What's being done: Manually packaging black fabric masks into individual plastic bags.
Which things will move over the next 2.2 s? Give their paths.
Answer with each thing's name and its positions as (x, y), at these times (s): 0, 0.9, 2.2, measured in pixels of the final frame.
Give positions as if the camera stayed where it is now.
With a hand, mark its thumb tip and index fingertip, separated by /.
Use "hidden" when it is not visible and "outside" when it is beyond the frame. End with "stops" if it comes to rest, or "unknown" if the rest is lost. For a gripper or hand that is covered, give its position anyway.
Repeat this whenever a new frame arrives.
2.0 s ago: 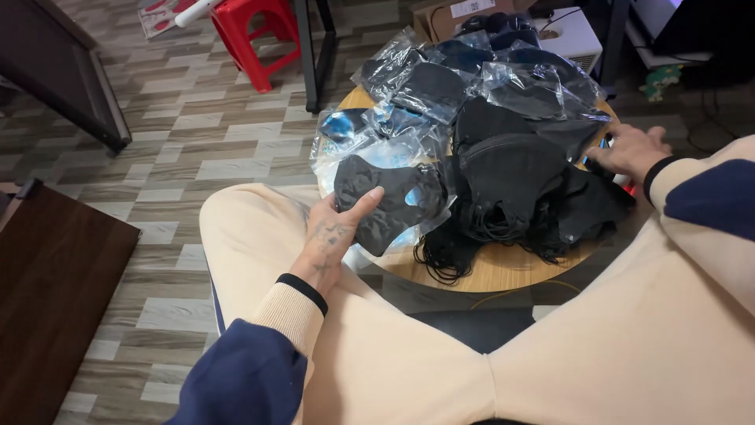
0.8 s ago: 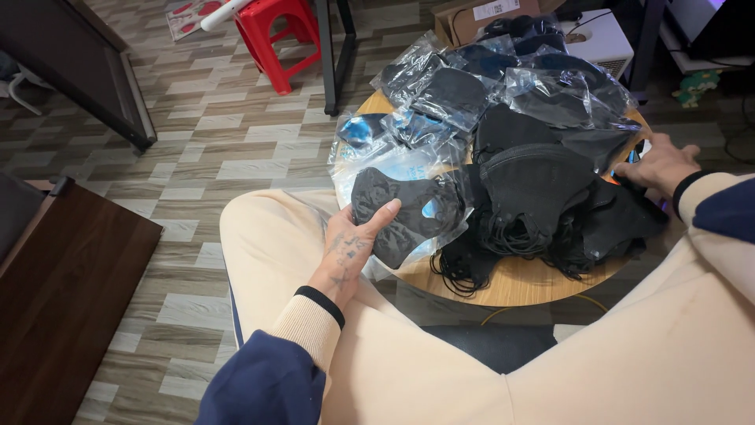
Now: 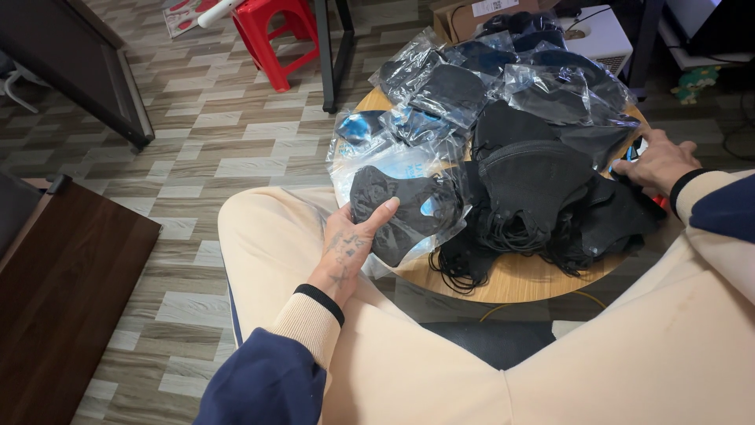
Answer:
black masks in clear plastic bag: (405, 213) (403, 212) (419, 161)
left hand: (393, 206)/(389, 207) (392, 206)/(387, 206) (377, 160)/(394, 154)
right hand: (617, 163)/(646, 135) (617, 163)/(646, 134) (653, 94)/(677, 73)

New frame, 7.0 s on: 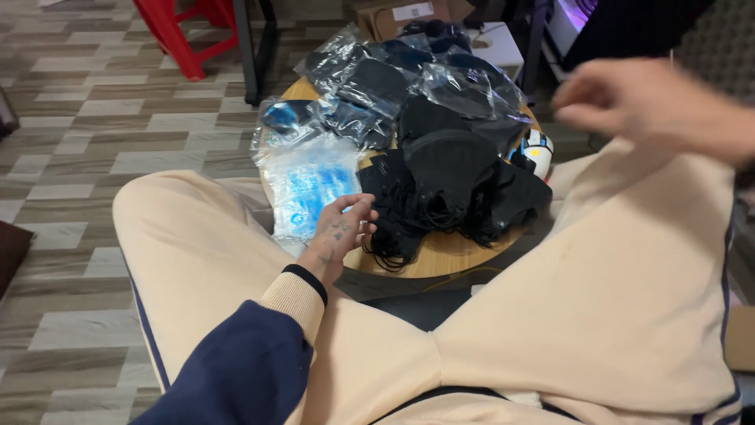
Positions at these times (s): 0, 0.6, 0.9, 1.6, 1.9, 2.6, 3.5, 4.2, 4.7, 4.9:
small stack of black fabric masks: (448, 171) (438, 163) (443, 161) (371, 201) (372, 202) (373, 197) (364, 211) (391, 213) stops
black fabric mask: hidden hidden hidden (438, 155) (438, 155) (438, 156) (392, 207) (397, 210) (397, 205) hidden
left hand: (365, 200)/(373, 197) (369, 201)/(375, 198) (386, 188)/(384, 188) (363, 195)/(352, 202) (363, 194)/(352, 197) (364, 187)/(354, 192) (370, 183)/(374, 187) (369, 176)/(372, 193) (348, 163)/(376, 157) (372, 169)/(384, 176)
right hand: (575, 117)/(576, 105) (468, 152)/(472, 125) (477, 132)/(476, 120) (454, 185)/(448, 174) (449, 184)/(443, 173) (452, 162)/(454, 148) (421, 186)/(414, 176) (422, 185)/(419, 183) (421, 181)/(412, 191) (418, 180)/(411, 187)

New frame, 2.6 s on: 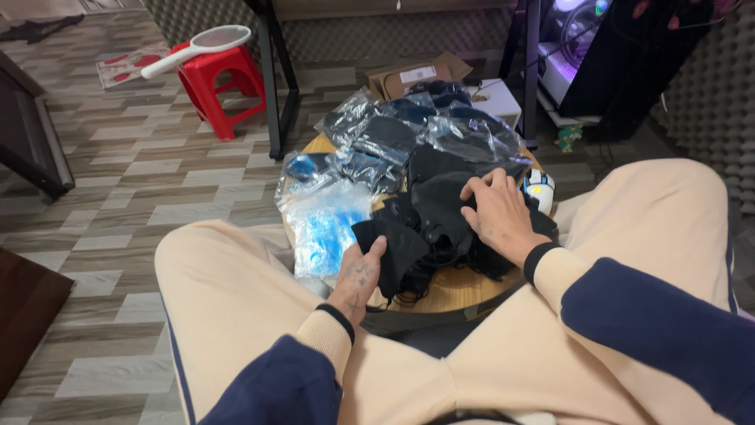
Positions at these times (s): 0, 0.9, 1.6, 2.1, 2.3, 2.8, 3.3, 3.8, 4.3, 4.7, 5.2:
small stack of black fabric masks: (393, 243) (384, 257) (410, 260) (412, 256) (414, 258) (397, 256) (399, 261) (398, 263) (378, 247) (402, 260) (414, 264)
black fabric mask: (452, 207) (410, 254) (415, 257) (416, 252) hidden hidden hidden hidden hidden hidden hidden
black fabric mask: hidden hidden hidden hidden hidden (448, 210) (451, 208) (458, 205) (413, 250) (414, 256) (418, 262)
left hand: (384, 234)/(372, 238) (390, 230)/(391, 234) (391, 224)/(389, 240) (374, 212)/(397, 206) (396, 218)/(402, 224) (379, 236)/(370, 246) (389, 242)/(374, 249) (387, 242)/(371, 249) (381, 230)/(370, 238) (404, 240)/(398, 244) (395, 224)/(387, 245)
right hand: (465, 212)/(466, 200) (438, 235)/(431, 225) (438, 234)/(435, 232) (439, 231)/(429, 239) (436, 229)/(428, 236) (466, 222)/(464, 211) (466, 222)/(471, 201) (491, 186)/(492, 179) (445, 227)/(442, 218) (444, 240)/(447, 236) (440, 243)/(436, 241)

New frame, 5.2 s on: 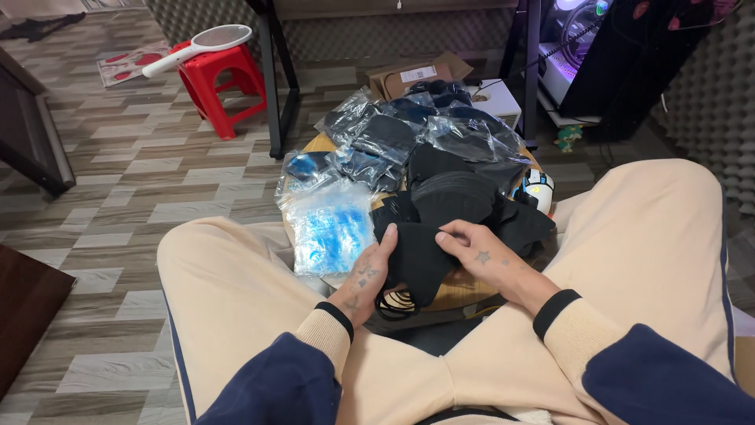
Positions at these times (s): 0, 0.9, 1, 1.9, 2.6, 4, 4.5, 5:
small stack of black fabric masks: (415, 257) (412, 253) (401, 255) (396, 253) (395, 251) (412, 255) (416, 253) (395, 253)
black fabric mask: hidden hidden hidden (449, 208) (452, 198) (418, 252) (419, 251) hidden
left hand: (396, 218)/(388, 239) (404, 232)/(393, 243) (389, 234)/(379, 247) (384, 232)/(371, 240) (381, 231)/(367, 241) (390, 213)/(390, 227) (381, 207)/(405, 205) (371, 234)/(369, 245)
right hand: (440, 237)/(436, 235) (439, 234)/(433, 230) (446, 237)/(440, 231) (463, 224)/(461, 208) (482, 180)/(479, 175) (442, 236)/(438, 234) (441, 234)/(432, 236) (457, 230)/(458, 223)

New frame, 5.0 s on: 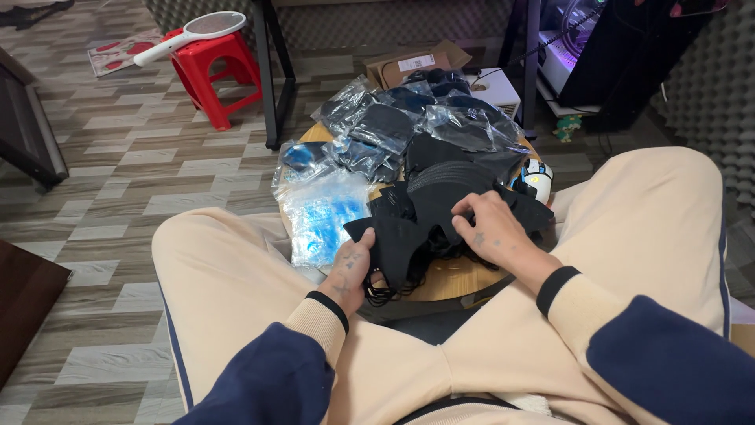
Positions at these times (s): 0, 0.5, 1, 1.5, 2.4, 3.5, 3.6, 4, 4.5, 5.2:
small stack of black fabric masks: (394, 246) (394, 243) (397, 243) (388, 238) (404, 248) (417, 243) (416, 243) (403, 238) (401, 238) (391, 235)
black fabric mask: (446, 201) (446, 201) (452, 197) (458, 193) (416, 245) (419, 243) hidden hidden hidden hidden
left hand: (370, 226)/(368, 238) (373, 225)/(367, 236) (375, 225)/(370, 235) (370, 217)/(365, 228) (378, 199)/(389, 224) (400, 215)/(402, 221) (400, 222)/(395, 230) (380, 222)/(373, 227) (381, 221)/(375, 225) (370, 220)/(363, 227)
right hand: (457, 223)/(457, 215) (451, 223)/(453, 210) (478, 189)/(482, 174) (490, 174)/(485, 169) (446, 234)/(450, 227) (439, 215)/(436, 221) (440, 219)/(440, 220) (459, 219)/(460, 208) (465, 213)/(471, 198) (493, 179)/(489, 172)

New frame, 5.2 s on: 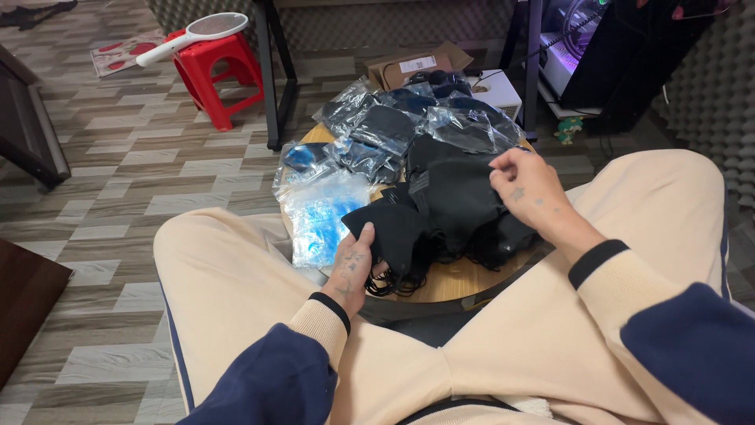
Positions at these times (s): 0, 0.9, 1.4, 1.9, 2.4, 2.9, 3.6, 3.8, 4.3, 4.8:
small stack of black fabric masks: (390, 234) (409, 248) (414, 249) (415, 247) (398, 247) (394, 245) (390, 238) (386, 232) (401, 248) (410, 252)
black fabric mask: (460, 192) (421, 248) (420, 248) (419, 246) hidden hidden hidden hidden hidden hidden
black fabric mask: hidden hidden hidden hidden (448, 202) (448, 202) (456, 203) (442, 234) (415, 247) (416, 250)
left hand: (370, 219)/(362, 226) (397, 213)/(405, 227) (391, 208)/(395, 226) (379, 199)/(405, 201) (372, 231)/(368, 240) (378, 227)/(369, 235) (371, 224)/(361, 232) (373, 219)/(366, 229) (400, 228)/(400, 232) (392, 216)/(392, 234)
right hand: (492, 178)/(489, 172) (448, 235)/(452, 228) (441, 230)/(438, 233) (438, 227)/(431, 236) (456, 228)/(457, 221) (455, 232)/(458, 217) (486, 184)/(482, 175) (462, 209)/(454, 202) (439, 232)/(442, 225) (444, 228)/(441, 226)

